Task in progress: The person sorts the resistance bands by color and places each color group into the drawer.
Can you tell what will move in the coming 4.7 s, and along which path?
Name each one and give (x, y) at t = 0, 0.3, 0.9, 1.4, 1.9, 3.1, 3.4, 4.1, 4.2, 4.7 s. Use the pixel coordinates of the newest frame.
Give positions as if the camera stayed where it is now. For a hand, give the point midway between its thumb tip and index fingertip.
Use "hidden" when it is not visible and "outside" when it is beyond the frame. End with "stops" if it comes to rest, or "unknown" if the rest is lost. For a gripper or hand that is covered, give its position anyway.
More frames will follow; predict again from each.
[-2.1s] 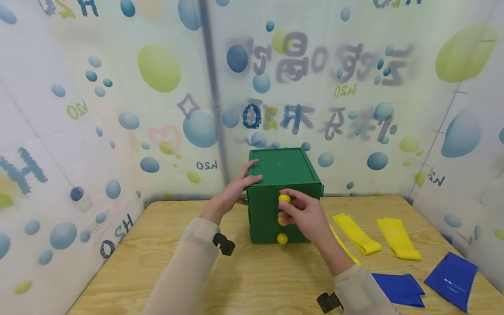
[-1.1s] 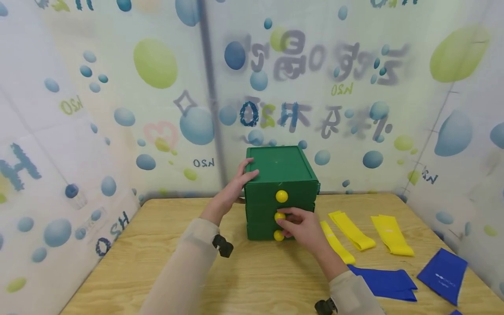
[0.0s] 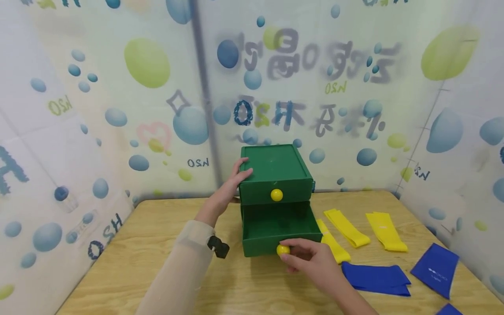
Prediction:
yellow resistance band: (386, 231) (386, 231) (386, 231) (386, 231) (386, 231) (388, 229) (388, 229) (393, 223) (391, 219) (374, 206)
right hand: (276, 248) (276, 252) (315, 239) (371, 223) (385, 248) (390, 247) (391, 248) (400, 219) (400, 212) (380, 193)

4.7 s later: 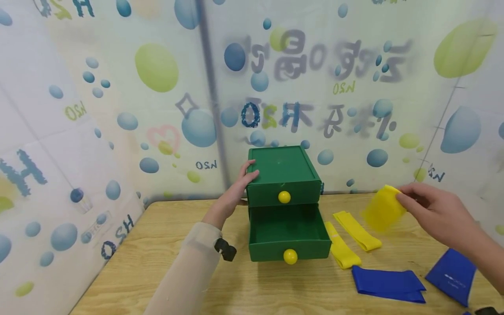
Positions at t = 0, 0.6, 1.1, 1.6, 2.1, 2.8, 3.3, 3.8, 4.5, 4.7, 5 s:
yellow resistance band: (384, 208) (314, 200) (271, 219) (289, 235) (289, 234) (294, 231) stops
right hand: (390, 195) (324, 181) (280, 204) (293, 225) (294, 219) (339, 209) (367, 243) (368, 245) (369, 243) (370, 245) (369, 248)

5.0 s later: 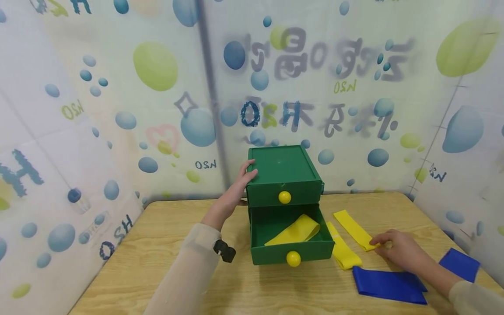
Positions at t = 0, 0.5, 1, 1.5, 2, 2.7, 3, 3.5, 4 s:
yellow resistance band: (355, 230) (352, 228) (354, 231) (344, 229) (333, 221) (319, 234) (311, 236) (294, 228) (287, 231)
right hand: (370, 248) (366, 242) (361, 215) (350, 204) (338, 196) (317, 208) (299, 210) (287, 215) (278, 219)

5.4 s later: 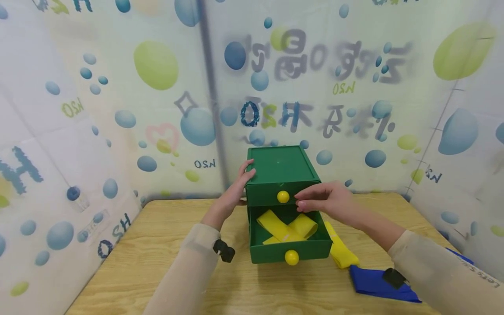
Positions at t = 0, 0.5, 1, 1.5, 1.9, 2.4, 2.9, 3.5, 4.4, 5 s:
yellow resistance band: (340, 249) (340, 249) (337, 245) (336, 245) (335, 245) (335, 245) (336, 246) (335, 246) (340, 250) (316, 244)
right hand: (295, 202) (334, 212) (339, 262) (341, 265) (340, 264) (343, 261) (343, 263) (343, 258) (341, 231) (319, 227)

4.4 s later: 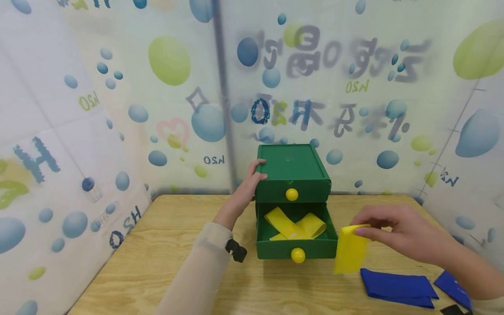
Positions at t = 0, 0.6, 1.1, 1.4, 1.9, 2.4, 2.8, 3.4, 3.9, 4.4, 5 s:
yellow resistance band: (351, 249) (327, 242) (321, 236) (323, 236) (316, 231) (304, 226) (299, 223) (294, 220) stops
right hand: (351, 231) (330, 226) (323, 217) (318, 216) (304, 213) (299, 214) (297, 213) (306, 207) (346, 203) (377, 227) (359, 264)

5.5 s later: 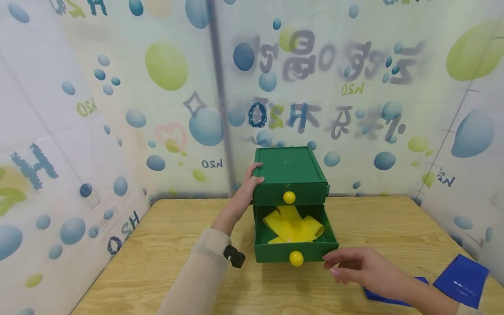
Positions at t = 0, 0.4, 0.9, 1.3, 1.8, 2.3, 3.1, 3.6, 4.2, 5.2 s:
green drawer with yellow knob: (295, 245) (295, 245) (293, 239) (292, 237) (289, 224) (288, 217) stops
green drawer with yellow knob: hidden hidden hidden hidden hidden (286, 235) (286, 235) (287, 234) (287, 245) (290, 257)
right hand: (324, 266) (298, 262) (287, 255) (286, 250) (284, 231) (283, 222) (285, 235) (280, 240) (281, 256) (293, 272)

